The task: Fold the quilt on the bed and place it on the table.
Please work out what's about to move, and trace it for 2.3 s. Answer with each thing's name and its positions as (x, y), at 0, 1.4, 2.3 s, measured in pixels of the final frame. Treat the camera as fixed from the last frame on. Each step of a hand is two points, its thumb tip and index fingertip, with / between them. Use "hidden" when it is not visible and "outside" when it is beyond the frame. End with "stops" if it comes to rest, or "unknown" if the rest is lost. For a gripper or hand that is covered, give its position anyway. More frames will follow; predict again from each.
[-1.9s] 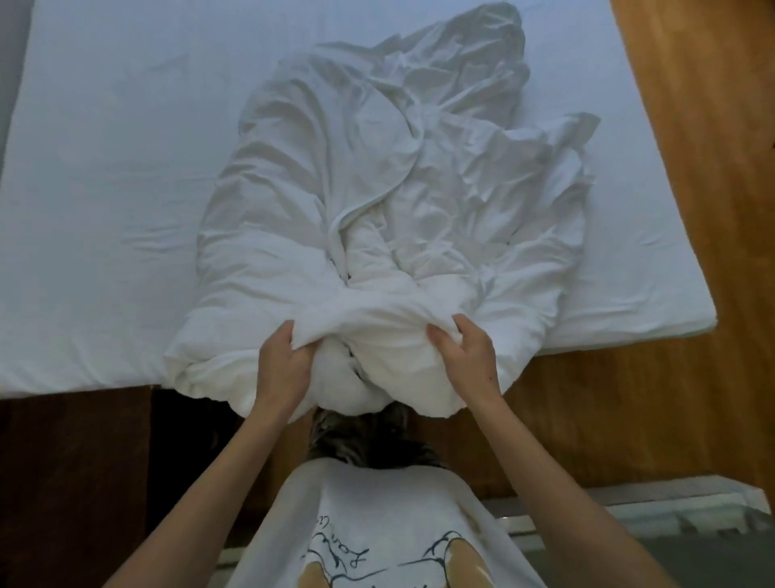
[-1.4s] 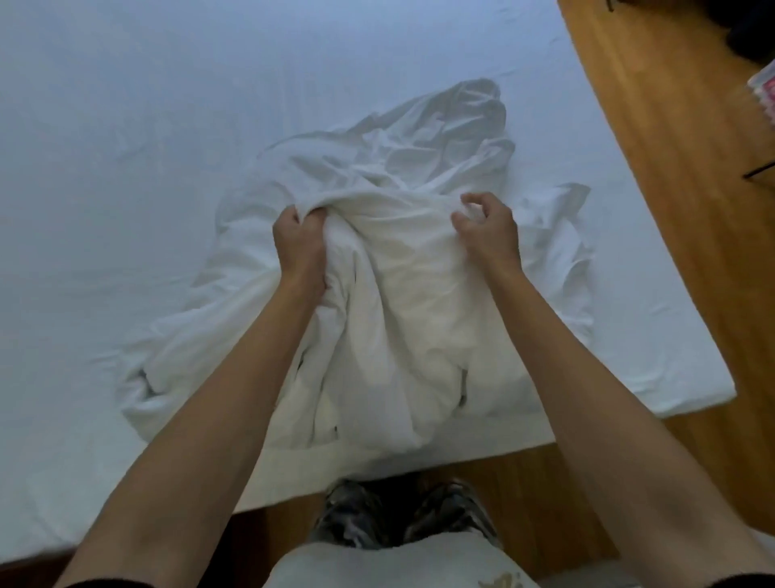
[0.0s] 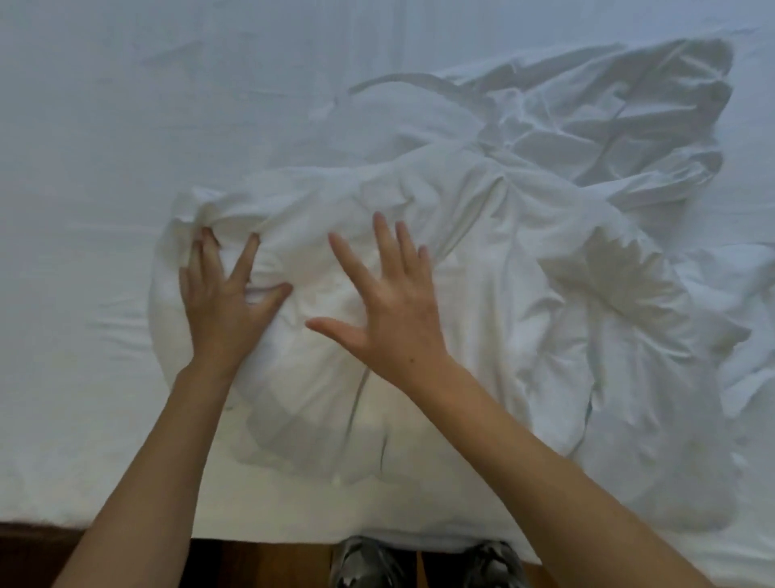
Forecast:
white quilt: (466, 279) (510, 334) (703, 291)
left hand: (290, 284)/(256, 238) (430, 360)/(411, 309) outside
right hand: (313, 311)/(341, 233) (541, 278)/(556, 205) outside

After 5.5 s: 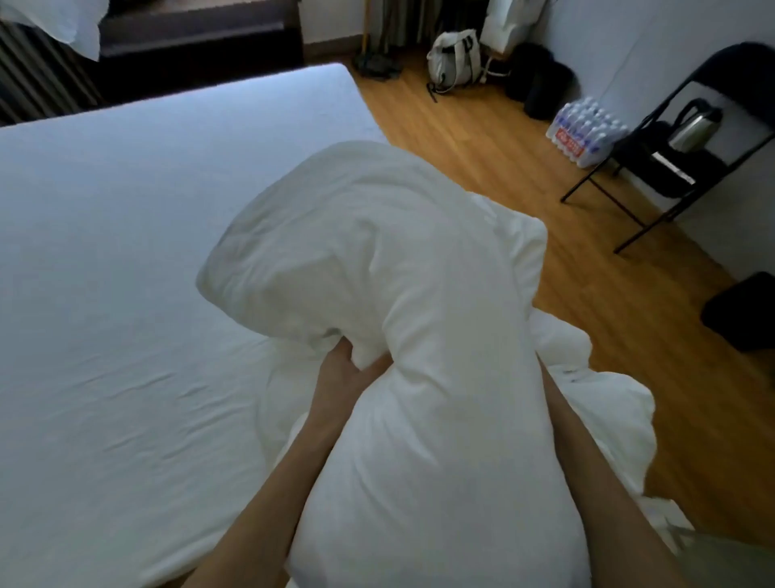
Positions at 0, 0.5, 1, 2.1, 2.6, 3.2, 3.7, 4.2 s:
white quilt: hidden hidden (418, 372) (338, 336) (351, 342) (338, 339) (334, 345) (344, 356)

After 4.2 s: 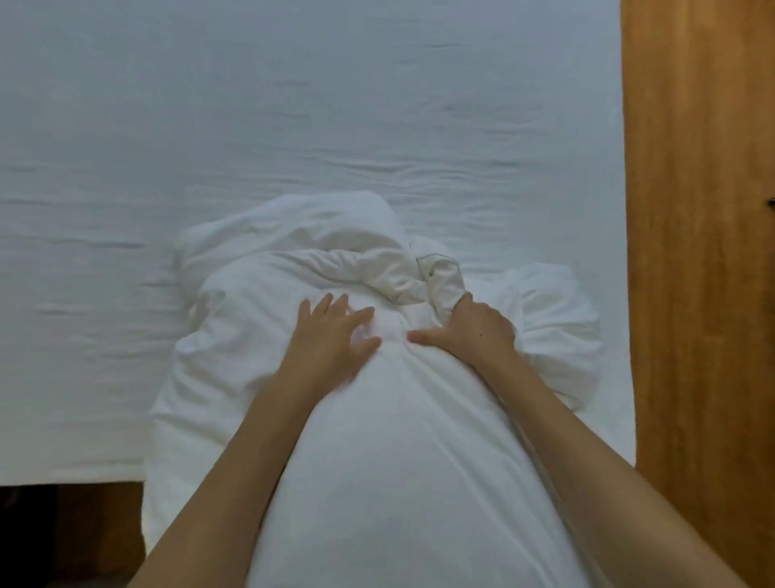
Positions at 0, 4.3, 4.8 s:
white quilt: (381, 388) outside outside
left hand: (380, 334)/(370, 300) outside unknown
right hand: (405, 332)/(457, 304) outside outside

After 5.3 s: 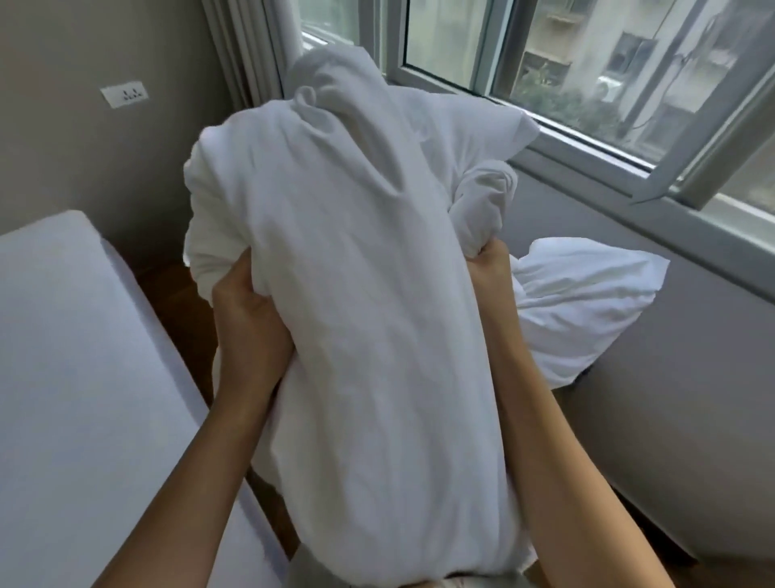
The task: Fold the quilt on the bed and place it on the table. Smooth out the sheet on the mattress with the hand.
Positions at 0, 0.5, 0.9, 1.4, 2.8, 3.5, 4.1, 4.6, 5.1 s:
white quilt: (411, 356) (412, 243) (408, 272) (407, 266) (400, 286) stops
pink lint roller: (547, 353) (547, 353) (547, 353) (547, 353) (552, 348) (531, 355) (524, 360) (524, 360) hidden

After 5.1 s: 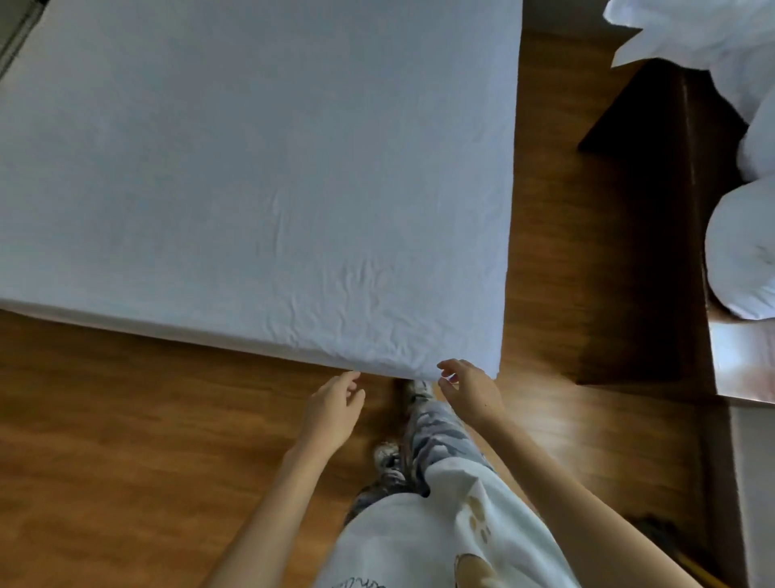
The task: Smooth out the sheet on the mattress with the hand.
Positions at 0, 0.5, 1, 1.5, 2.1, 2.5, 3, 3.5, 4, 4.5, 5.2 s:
left hand: (360, 387)/(357, 368) (292, 296)/(295, 286) (303, 269)/(308, 250) (309, 292)/(313, 272) (379, 292)/(384, 273) (431, 336)/(437, 308) (425, 330)/(433, 317) (225, 245)/(229, 231) (83, 246)/(77, 231) (132, 216)/(130, 207) (96, 184)/(95, 168)
right hand: (441, 376)/(437, 365) (364, 296)/(364, 291) (328, 277)/(337, 266) (314, 289)/(327, 273) (394, 283)/(405, 269) (459, 322)/(480, 314) (447, 318)/(463, 308) (256, 244)/(264, 227) (94, 258)/(101, 242) (181, 208)/(198, 198) (127, 185)/(152, 174)

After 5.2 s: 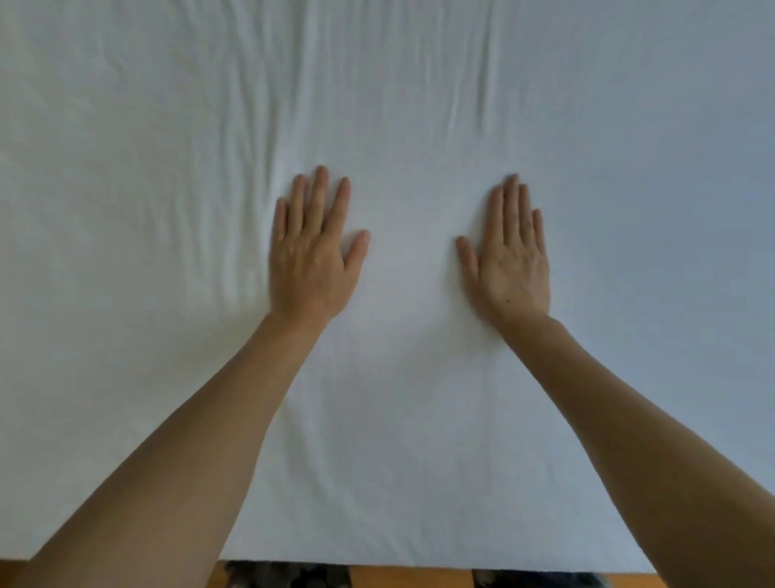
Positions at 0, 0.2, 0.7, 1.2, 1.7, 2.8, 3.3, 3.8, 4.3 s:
left hand: (360, 233)/(338, 184) (202, 266)/(175, 219) (17, 346)/outside (368, 427)/(373, 374) (48, 433)/(49, 379) (213, 244)/(241, 194) outside outside outside
right hand: (467, 234)/(507, 187) (268, 270)/(307, 221) (38, 405)/(30, 354) (509, 407)/(560, 375) (97, 441)/(148, 397) (283, 333)/(347, 335) outside outside (372, 63)/(430, 98)

